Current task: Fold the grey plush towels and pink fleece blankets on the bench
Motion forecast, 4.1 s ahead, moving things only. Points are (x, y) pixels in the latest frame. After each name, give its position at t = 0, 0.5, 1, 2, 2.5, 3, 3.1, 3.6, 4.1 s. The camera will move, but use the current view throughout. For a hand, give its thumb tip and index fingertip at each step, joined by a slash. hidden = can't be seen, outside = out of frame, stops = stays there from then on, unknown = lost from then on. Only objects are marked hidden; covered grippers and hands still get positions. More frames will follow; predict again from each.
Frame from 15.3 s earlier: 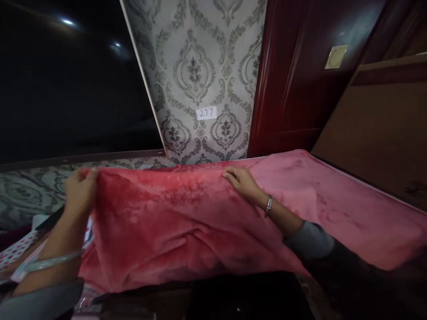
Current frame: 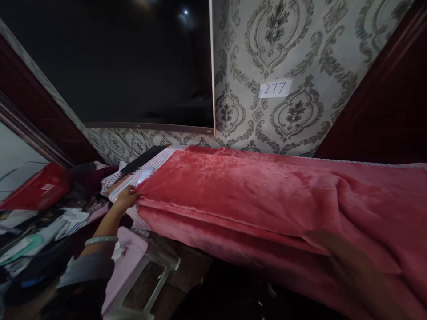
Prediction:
pink fleece blanket: (287, 209) (287, 205) (282, 207) (263, 194) (266, 189) (261, 189) (269, 189) (267, 188) (277, 189)
left hand: (141, 192)/(138, 190) (170, 207)/(170, 196) (161, 206)/(170, 202) (261, 177)/(259, 169) (260, 179)/(257, 170) (260, 178)/(259, 170) (260, 178)/(259, 170) (340, 221)/(340, 212) (352, 192)/(367, 195)

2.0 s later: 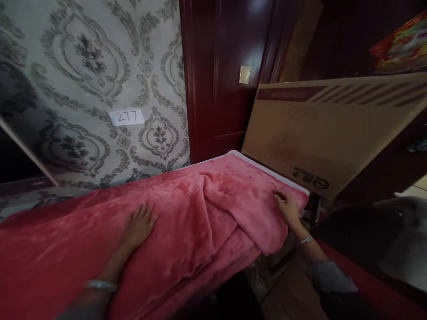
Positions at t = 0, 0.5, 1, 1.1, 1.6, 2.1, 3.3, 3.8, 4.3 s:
pink fleece blanket: (157, 236) (161, 225) (159, 227) (159, 228) (149, 234) (161, 227) (185, 212) (185, 211) (183, 214)
left hand: (152, 216)/(150, 205) (153, 217)/(150, 207) (152, 217)/(151, 207) (152, 217)/(151, 207) (209, 223)/(208, 214) (207, 196)/(214, 192) (224, 196)/(226, 189) (209, 249)/(214, 240) (183, 224)/(183, 218)
right hand: (272, 193)/(269, 191) (264, 179)/(264, 185) unknown

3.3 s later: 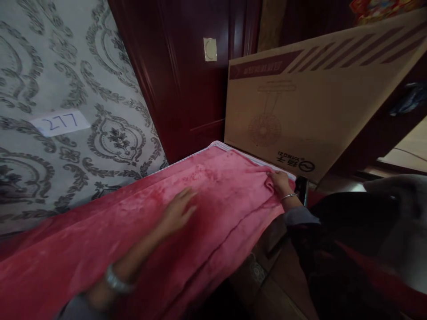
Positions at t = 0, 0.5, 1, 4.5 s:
left hand: (195, 206)/(199, 195) (183, 273)/(190, 257) (144, 252)/(148, 242) (151, 269)/(162, 245)
right hand: (267, 170)/(268, 172) (256, 153)/(255, 152) (259, 171)/(258, 172) unknown

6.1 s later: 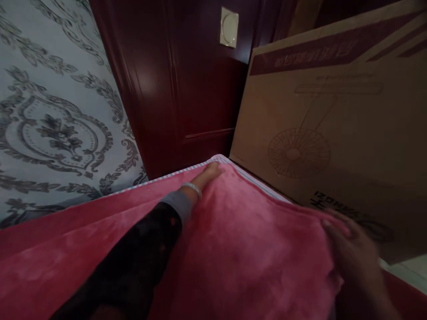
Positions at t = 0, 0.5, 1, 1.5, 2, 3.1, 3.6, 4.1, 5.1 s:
pink fleece blanket: (190, 249) (201, 241) (198, 238) (206, 235) (209, 236) outside outside hidden hidden
right hand: (326, 218)/(324, 210) (309, 213)/(308, 210) (309, 213)/(306, 208) (308, 208)/(312, 209) (320, 211)/(320, 214) unknown

